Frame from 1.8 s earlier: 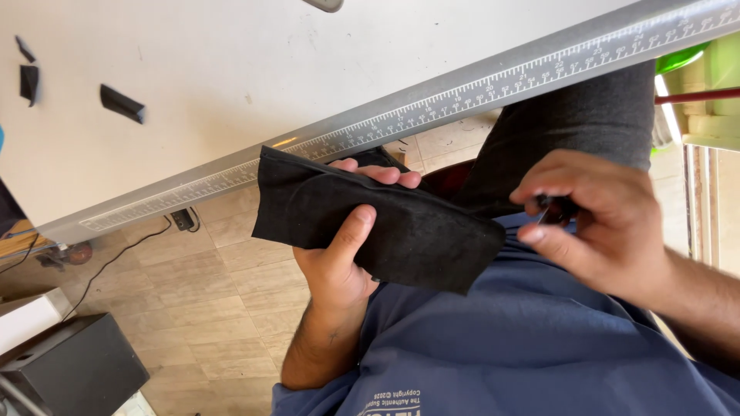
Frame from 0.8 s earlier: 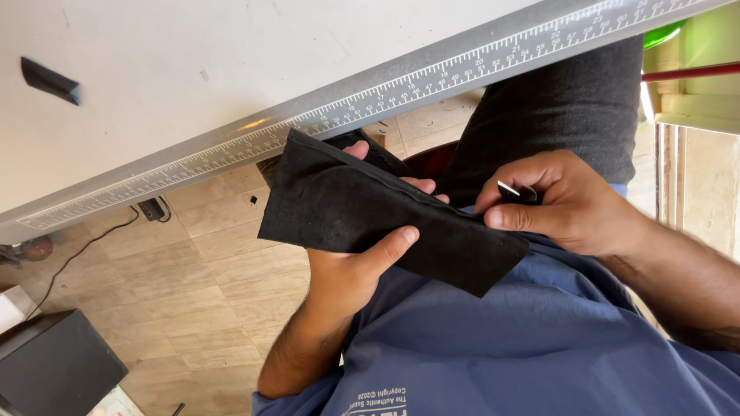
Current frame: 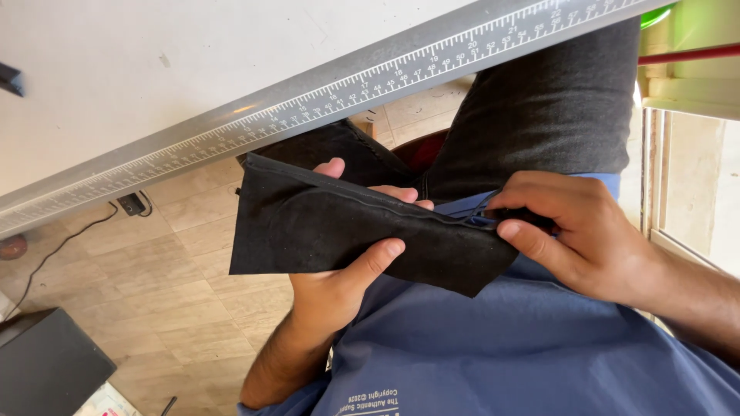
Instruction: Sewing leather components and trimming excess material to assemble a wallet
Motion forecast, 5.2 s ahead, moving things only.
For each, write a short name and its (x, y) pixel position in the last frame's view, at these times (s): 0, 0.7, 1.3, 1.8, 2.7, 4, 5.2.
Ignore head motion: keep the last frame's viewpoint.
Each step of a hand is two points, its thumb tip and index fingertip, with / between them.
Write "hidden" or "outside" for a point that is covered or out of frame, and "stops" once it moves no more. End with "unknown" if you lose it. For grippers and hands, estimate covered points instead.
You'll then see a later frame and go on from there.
black leather wallet piece: (372, 229) (376, 234) (373, 241) (373, 245) (373, 252) (375, 258) (373, 281)
small black thread snips: (509, 216) (493, 218) (490, 218) (491, 223) (486, 226) (466, 231) (459, 249)
left hand: (396, 240)/(343, 166) (409, 246)/(364, 175) (409, 253)/(357, 182) (409, 253)/(360, 187) (412, 261)/(366, 205) (431, 259)/(434, 223) (429, 273)/(410, 246)
right hand: (505, 224)/(489, 210) (482, 232)/(481, 217) (480, 232)/(478, 212) (484, 235)/(485, 215) (481, 245)/(484, 216) (458, 257)/(469, 203) (446, 280)/(465, 215)

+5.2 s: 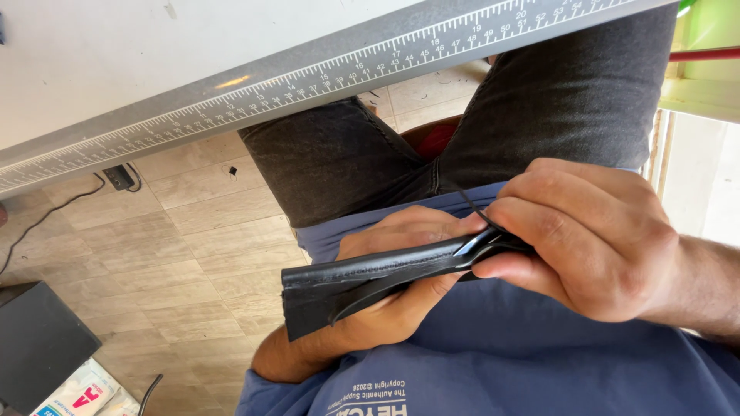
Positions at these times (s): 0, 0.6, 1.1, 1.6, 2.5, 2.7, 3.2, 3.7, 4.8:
black leather wallet piece: (399, 272) (395, 278) (391, 250) (387, 246) (382, 245) (380, 251) (384, 263) (381, 263) (394, 306)
small black thread snips: (494, 240) (500, 243) (491, 230) (497, 227) (474, 220) (475, 226) (485, 233) (481, 235) (480, 280)
left hand: (460, 265)/(446, 235) (456, 308)/(408, 229) (431, 251)/(400, 223) (420, 242)/(388, 221) (416, 234)/(381, 216) (418, 240)/(384, 224) (412, 253)/(386, 239) (409, 254)/(384, 238) (375, 315)/(397, 291)
right hand: (479, 273)/(501, 204) (486, 274)/(506, 211) (493, 258)/(486, 212) (488, 258)/(487, 203) (466, 251)/(479, 193) (465, 256)/(478, 194) (473, 266)/(484, 201) (471, 266)/(481, 203) (464, 300)/(491, 248)

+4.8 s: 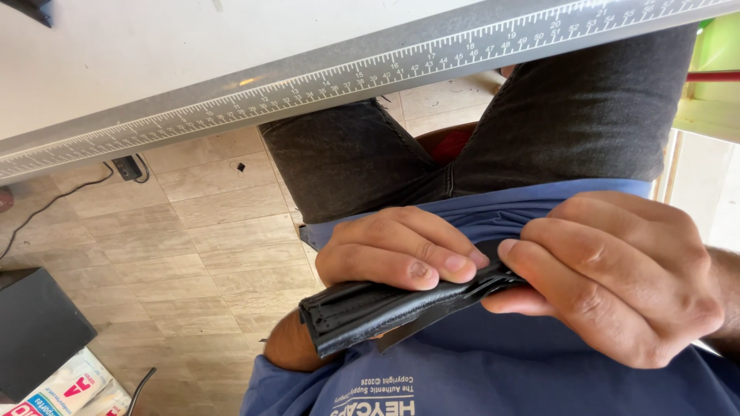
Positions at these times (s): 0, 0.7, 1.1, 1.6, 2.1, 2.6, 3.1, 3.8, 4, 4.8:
black leather wallet piece: (422, 298) (425, 313) (424, 314) (425, 309) (426, 310) (437, 310) (432, 312) (428, 306) (430, 303) (425, 286)
small black thread snips: (503, 278) (494, 296) (494, 297) (488, 298) (484, 303) (480, 317) (489, 304) (484, 302) (490, 296) (529, 303)
left hand: (410, 302)/(430, 281) (414, 308)/(434, 296) (410, 309)/(432, 299) (409, 308)/(435, 297) (409, 309)/(439, 296) (428, 312)/(449, 300) (418, 310)/(450, 292) (418, 307)/(450, 292) (423, 309)/(451, 287) (414, 293)/(433, 265)
right hand: (486, 297)/(515, 248) (477, 308)/(502, 260) (483, 313)/(504, 259) (473, 310)/(497, 259) (472, 309)/(498, 265) (463, 327)/(492, 280) (473, 321)/(497, 264) (473, 312)/(493, 267) (472, 309)/(497, 262) (510, 314)/(539, 254)

